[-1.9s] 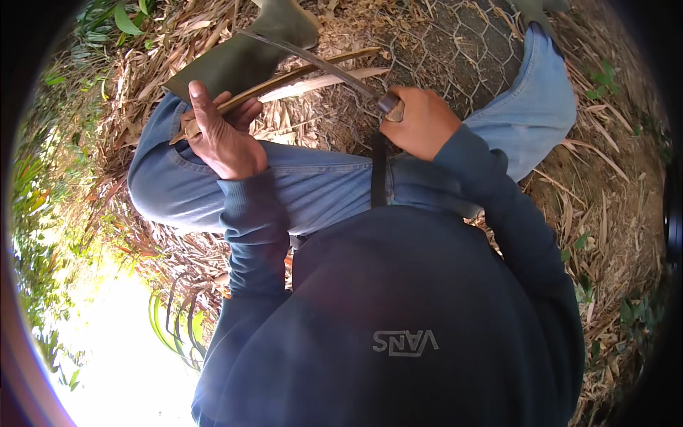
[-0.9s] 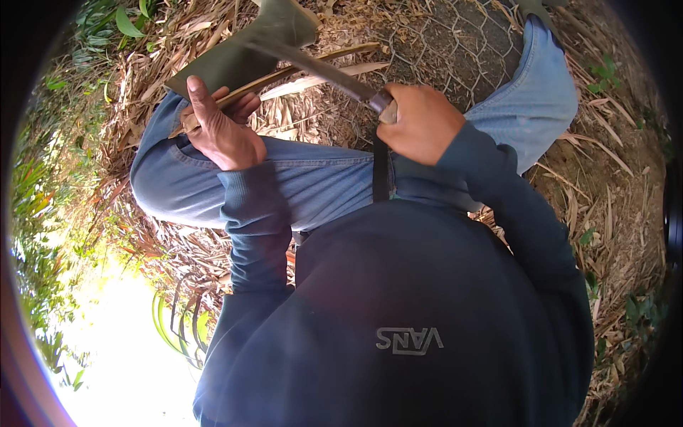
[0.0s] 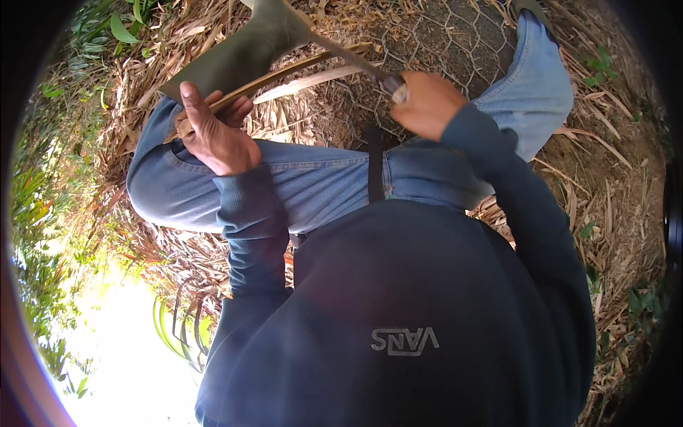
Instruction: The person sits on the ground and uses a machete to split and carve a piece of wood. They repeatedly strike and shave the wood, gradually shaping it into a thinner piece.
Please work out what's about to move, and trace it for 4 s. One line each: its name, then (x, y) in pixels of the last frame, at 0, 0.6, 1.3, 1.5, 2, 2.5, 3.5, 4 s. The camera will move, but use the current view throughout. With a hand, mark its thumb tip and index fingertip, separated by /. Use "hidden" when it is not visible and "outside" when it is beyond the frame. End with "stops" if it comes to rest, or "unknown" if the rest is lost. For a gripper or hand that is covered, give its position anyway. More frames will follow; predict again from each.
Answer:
machete with holes in the blade: (354, 60) (367, 53) (300, 95) (315, 73) (312, 76) (348, 55) (387, 24) outside
split bamboo piece: (267, 78) (264, 76) (260, 67) (258, 70) (258, 75) (264, 75) (328, 72) (396, 60)
left hand: (183, 87)/(210, 91) (172, 90)/(204, 89) (184, 95)/(194, 82) (192, 99)/(200, 84) (199, 103)/(204, 90) (197, 102)/(201, 91) (270, 170)/(285, 110) (365, 134)/(370, 103)
right hand: (398, 107)/(409, 100) (403, 100)/(411, 91) (366, 143)/(373, 121) (361, 115)/(377, 105) (374, 117)/(387, 108) (388, 98)/(401, 94) (382, 65)/(387, 75) (412, 37)/(416, 29)

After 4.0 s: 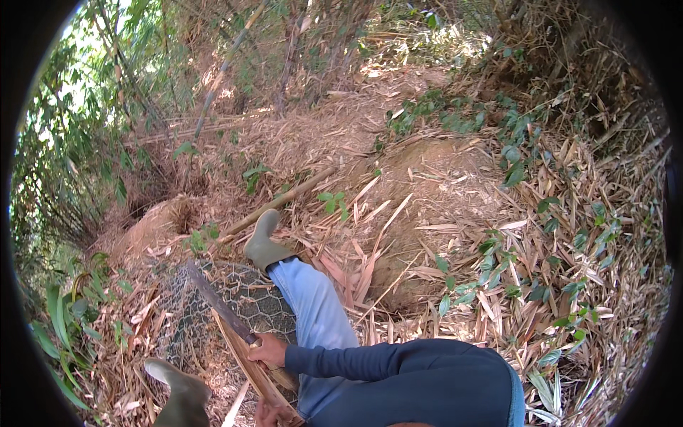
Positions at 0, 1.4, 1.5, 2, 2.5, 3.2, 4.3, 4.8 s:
machete with holes in the blade: (229, 317) (247, 386) (247, 390) (217, 368) (225, 380) (235, 364) (226, 354) (221, 339)
split bamboo piece: (254, 371) (225, 356) (221, 364) (218, 377) (223, 374) (239, 380) stops
left hand: (282, 413)/(268, 399) (255, 388)/(262, 381) (251, 393)/(257, 386) (233, 391)/(229, 381) (243, 391)/(238, 379) (252, 394)/(244, 381) stops
right hand: (247, 356)/(246, 348) (281, 372)/(282, 363) (272, 374)/(273, 363) (247, 359)/(250, 350) (254, 367)/(257, 361) (264, 355)/(265, 346) (257, 352)/(259, 343) (257, 343)/(255, 336)

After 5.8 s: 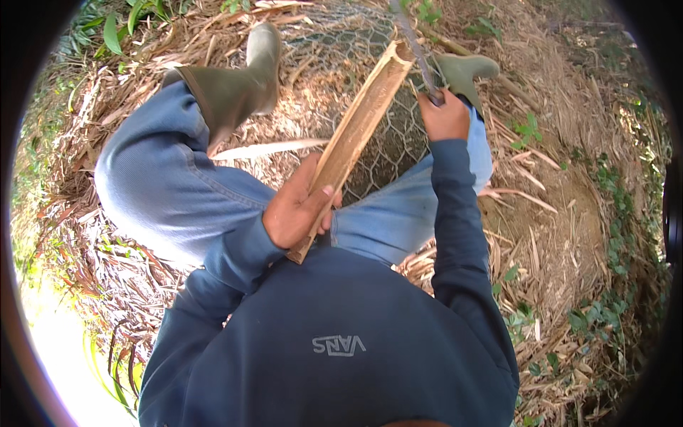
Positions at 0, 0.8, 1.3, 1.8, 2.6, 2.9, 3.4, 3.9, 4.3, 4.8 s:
machete with holes in the blade: (420, 59) (321, 149) (334, 117) (361, 93) (400, 74) (327, 150) (339, 148) (368, 106) (336, 125) (365, 78)
split bamboo piece: (349, 144) (327, 135) (320, 144) (328, 147) (333, 151) (333, 121) (350, 120) (335, 133) (342, 140) (338, 148)
left hand: (331, 181)/(337, 159) (318, 163)/(321, 156) (317, 160)/(323, 156) (326, 171)/(329, 156) (321, 180)/(326, 160) (319, 175)/(319, 149) (325, 168)/(327, 155) (319, 171)/(325, 159) (324, 179)/(332, 156) (333, 182)/(334, 151)
right hand: (421, 94)/(434, 100) (366, 158)/(386, 156) (370, 144)/(387, 144) (392, 131)/(403, 126) (412, 123)/(426, 125) (364, 172)/(369, 159) (371, 175)/(381, 164) (391, 143)/(397, 137) (370, 159)/(381, 152) (390, 119)/(404, 119)

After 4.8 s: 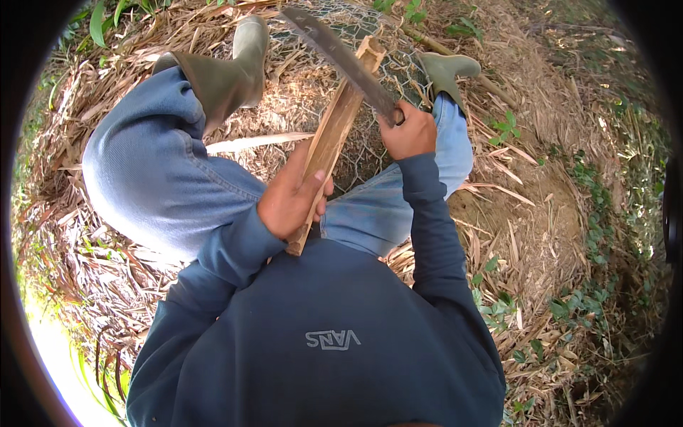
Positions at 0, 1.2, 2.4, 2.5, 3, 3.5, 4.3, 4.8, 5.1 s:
machete with holes in the blade: (356, 75) (325, 137) (399, 72) (325, 141) (353, 95) (341, 114) (317, 135) (334, 99) (352, 88)
split bamboo piece: (330, 142) (324, 143) (324, 134) (310, 133) (321, 135) (325, 140) (317, 145) (316, 139) (324, 140)
left hand: (325, 175)/(325, 145) (316, 166)/(319, 154) (317, 163)/(317, 159) (300, 153)/(307, 156) (308, 160)/(314, 165) (316, 164)/(318, 171) (310, 172)/(313, 156) (312, 173)/(314, 153) (316, 177)/(317, 157)
right hand: (379, 116)/(392, 116) (372, 150)/(386, 150) (405, 114)/(415, 118) (378, 160)/(389, 156) (381, 140)/(394, 136) (391, 133)/(403, 128) (359, 145)/(373, 143) (368, 131)/(382, 133) (378, 126)/(391, 127)

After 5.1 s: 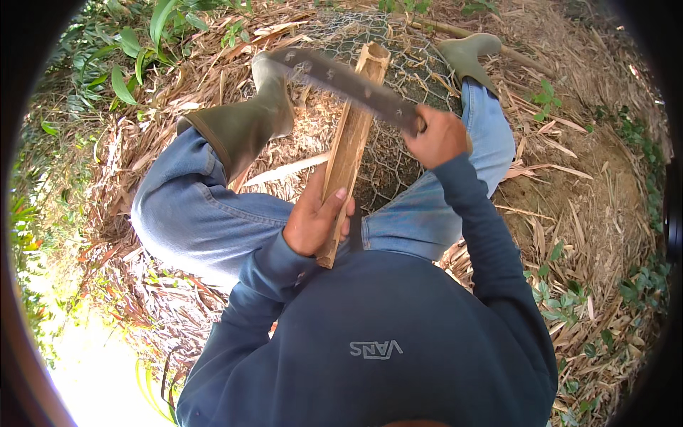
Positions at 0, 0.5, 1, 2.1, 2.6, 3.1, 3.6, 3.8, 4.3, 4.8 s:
machete with holes in the blade: (367, 94) (394, 71) (358, 108) (361, 108) (350, 113) (343, 132) (383, 63) (358, 108) (341, 154) (360, 94)
split bamboo piece: (348, 152) (356, 156) (350, 159) (349, 159) (345, 157) (345, 160) (349, 158) (336, 140) (341, 149) (345, 147)
left hand: (346, 189)/(347, 169) (350, 193)/(350, 169) (347, 194)/(344, 167) (347, 198)/(344, 166) (346, 192)/(341, 163) (346, 199)/(340, 167) (344, 194)/(343, 168) (335, 175)/(338, 161) (339, 183)/(343, 175) (342, 187)/(345, 174)
right hand: (403, 124)/(417, 123) (418, 112)/(429, 109) (391, 140)/(404, 137) (394, 132)/(406, 130) (389, 138)/(398, 131) (390, 136)/(401, 129) (406, 100)/(418, 99) (395, 137)/(408, 129) (392, 145)/(406, 141) (401, 124)/(413, 120)

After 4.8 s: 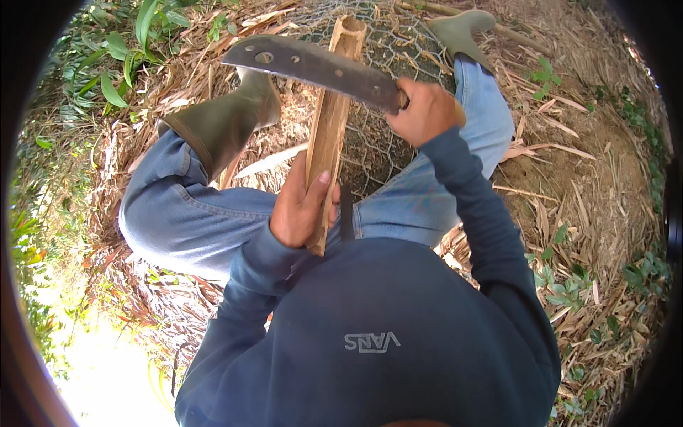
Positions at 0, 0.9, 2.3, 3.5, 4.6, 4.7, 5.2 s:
machete with holes in the blade: (341, 76) (363, 40) (363, 42) (364, 51) (345, 117) (364, 65) (339, 136)
split bamboo piece: (328, 132) (330, 136) (317, 148) (317, 152) (328, 129) (334, 127) (337, 126)
left hand: (326, 174)/(330, 160) (328, 176)/(330, 157) (313, 192)/(319, 177) (304, 186)/(319, 205) (330, 197)/(320, 154) (332, 201)/(320, 156) (332, 204)/(318, 160)
right hand: (387, 105)/(400, 99) (401, 83)/(412, 78) (401, 87)/(416, 83) (406, 103)/(418, 94) (397, 130)/(410, 120) (400, 118)/(415, 110) (394, 130)/(403, 120)

